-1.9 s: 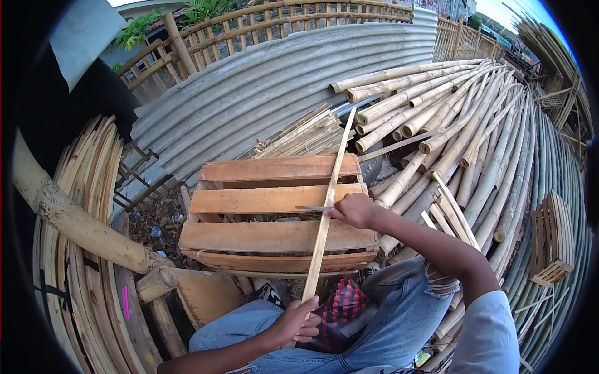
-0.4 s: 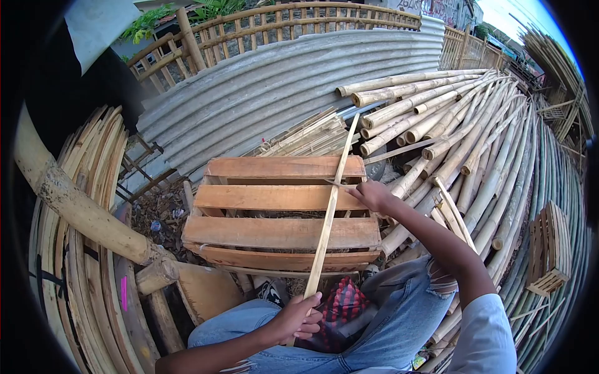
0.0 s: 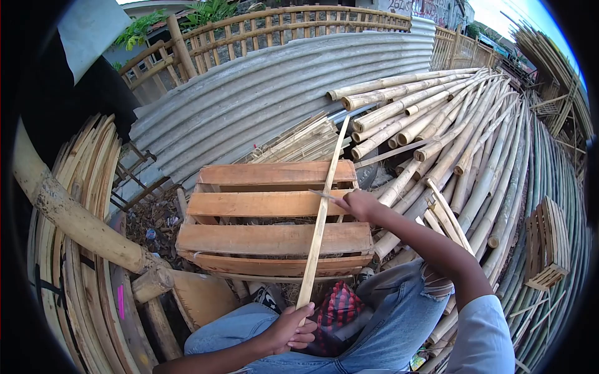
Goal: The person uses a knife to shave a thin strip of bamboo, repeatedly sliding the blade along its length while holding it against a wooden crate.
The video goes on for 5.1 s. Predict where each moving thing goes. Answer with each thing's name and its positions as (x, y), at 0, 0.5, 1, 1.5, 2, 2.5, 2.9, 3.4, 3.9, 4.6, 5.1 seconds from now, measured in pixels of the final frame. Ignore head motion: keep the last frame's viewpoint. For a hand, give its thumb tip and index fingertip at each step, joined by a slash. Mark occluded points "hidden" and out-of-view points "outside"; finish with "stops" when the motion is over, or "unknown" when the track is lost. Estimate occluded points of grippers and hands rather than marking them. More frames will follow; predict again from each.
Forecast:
thin bamboo strip: (319, 226) (324, 226) (320, 226) (322, 225) (332, 225) (311, 240) (307, 241) (305, 245) (314, 235) (314, 227) (314, 237)
knife with pink handle: (331, 198) (325, 206) (324, 209) (339, 188) (342, 192) (318, 201) (306, 221) (312, 240) (310, 217) (291, 234) (341, 183)
left hand: (312, 305)/(311, 318) (314, 302)/(314, 314) (314, 301)/(312, 314) (316, 297)/(312, 307) (325, 301)/(324, 316) (303, 264)/(318, 278) (300, 269)/(306, 281) (296, 268)/(307, 279) (294, 261)/(297, 264) (252, 237)/(297, 229) (316, 285)/(297, 259)
right hand: (336, 197)/(353, 205) (331, 205)/(348, 211) (329, 213)/(347, 217) (341, 191)/(354, 199) (329, 201)/(338, 205) (309, 222)/(318, 226) (311, 232)/(313, 227) (316, 238)/(330, 244) (318, 221)/(330, 228) (296, 237)/(293, 257) (336, 186)/(332, 198)

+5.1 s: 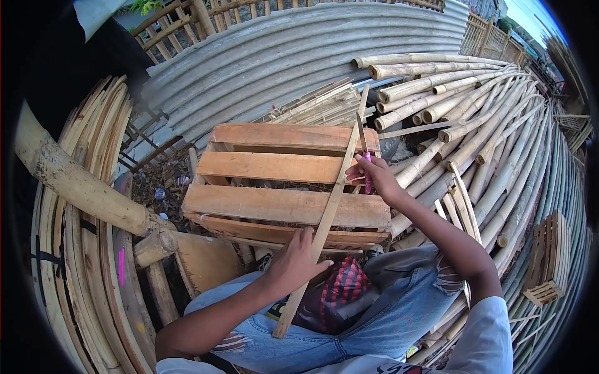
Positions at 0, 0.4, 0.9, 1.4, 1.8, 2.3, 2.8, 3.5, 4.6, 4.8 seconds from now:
thin bamboo strip: (331, 208) (329, 208) (324, 208) (323, 208) (323, 209) (324, 211) (325, 210) (322, 198) (330, 195) (328, 195)
knife with pink handle: (365, 152) (361, 155) (337, 204) (341, 186) (339, 196) (340, 193) (342, 192) (349, 180) (360, 167) (360, 174)
left hand: (327, 260)/(310, 230) (314, 265)/(305, 237) (309, 256)/(317, 251) (310, 260)/(321, 254) (312, 260)/(323, 255) (315, 263)/(325, 258) (317, 264)/(327, 259) (318, 252)/(303, 224) (319, 314)/(293, 287) (311, 310)/(299, 302)
right hand: (360, 154)/(354, 167) (359, 165)/(363, 179) (342, 204)/(353, 207) (349, 190)/(364, 189) (347, 200)/(362, 196) (348, 197)/(364, 197) (348, 196)/(364, 199) (354, 183)/(367, 189) (364, 169)/(379, 180) (364, 176)/(379, 184)

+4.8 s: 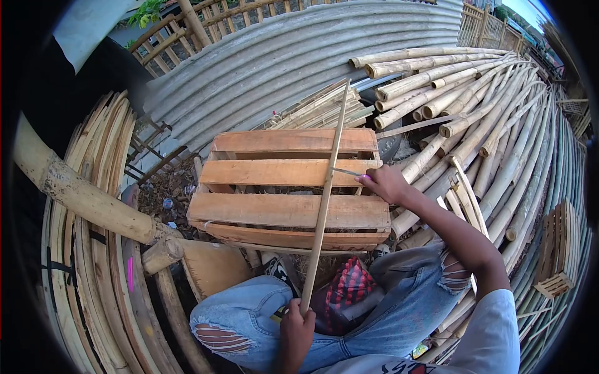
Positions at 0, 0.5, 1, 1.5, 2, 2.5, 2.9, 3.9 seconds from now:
thin bamboo strip: (326, 198) (319, 206) (327, 209) (330, 217) (350, 209) (376, 214) (379, 211) (375, 216)
knife with pink handle: (357, 175) (334, 214) (336, 214) (348, 200) (369, 191) (399, 180) (383, 206) (383, 196)
left hand: (312, 311)/(301, 304) (321, 317)/(315, 334) (325, 318)/(323, 332) (328, 321)/(326, 334) (334, 317)/(331, 332) (347, 320)/(338, 334) (351, 314)/(343, 328) (346, 320)/(344, 336)
right hand: (360, 177)/(377, 184) (338, 219)/(354, 213) (341, 209)/(360, 204) (350, 205)/(367, 197) (377, 201)/(387, 197) (404, 190)/(413, 194) (392, 209)/(404, 209) (400, 189)/(407, 192)

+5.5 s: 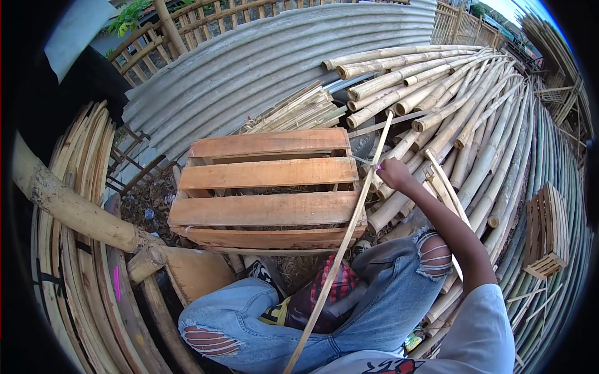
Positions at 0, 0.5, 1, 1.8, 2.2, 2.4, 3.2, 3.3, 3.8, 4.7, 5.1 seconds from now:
thin bamboo strip: hidden (353, 213) (353, 207) (349, 204) (353, 207) (359, 204) (366, 203) (366, 203) (367, 203) (373, 201) (368, 209)
knife with pink handle: hidden (363, 188) (364, 206) (358, 189) (368, 187) (373, 186) (370, 189) (374, 185) (375, 181) (384, 179) (377, 179)

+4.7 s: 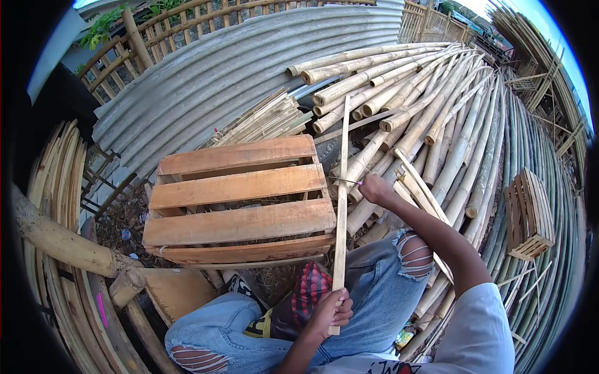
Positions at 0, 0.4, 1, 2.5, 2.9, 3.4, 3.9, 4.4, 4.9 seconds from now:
thin bamboo strip: (343, 208) (338, 216) (325, 210) (326, 211) (324, 205) (317, 202) (323, 203) (329, 204) (327, 201)
knife with pink handle: (354, 182) (346, 183) (336, 184) (349, 171) (325, 191) (330, 186) (330, 202) (373, 159) (337, 176)
left hand: (345, 291)/(341, 301) (338, 298)/(335, 310) (326, 302)/(324, 314) (324, 305)/(320, 317) (327, 294)/(323, 306) (321, 292)/(319, 304) unknown
right hand: (359, 189)/(367, 192) (350, 190)/(356, 193) (345, 190)/(353, 192) (353, 179)/(361, 182) (342, 187)/(350, 188) (339, 194)/(345, 191) (340, 204)/(348, 202) (373, 167)/(380, 171) (346, 186)/(353, 187)

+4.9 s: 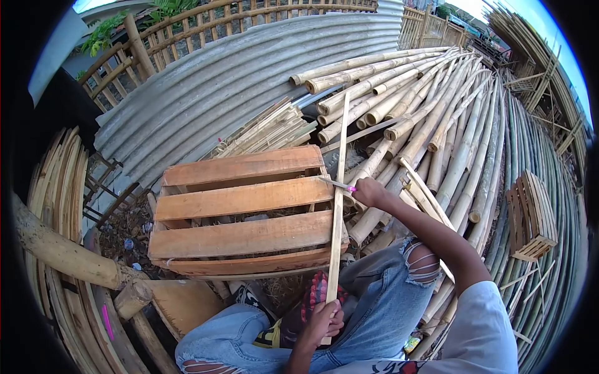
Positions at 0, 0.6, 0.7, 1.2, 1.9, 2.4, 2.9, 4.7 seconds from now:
thin bamboo strip: (338, 212) (339, 209) (338, 210) (341, 214) (337, 226) (335, 225) hidden (331, 229)
knife with pink handle: (344, 186) (349, 186) (341, 205) (353, 183) (360, 171) (348, 187) hidden (348, 207)
left hand: (339, 302)/(336, 313) (340, 303)/(338, 315) (339, 303)/(338, 315) (333, 307)/(327, 317) (308, 358)/(311, 367) (312, 346)/(313, 355) unknown
right hand: (354, 196)/(361, 197) (358, 196)/(365, 196) (355, 204)/(362, 203) (359, 195)/(366, 196) (364, 181)/(369, 183) (356, 199)/(361, 197) unknown

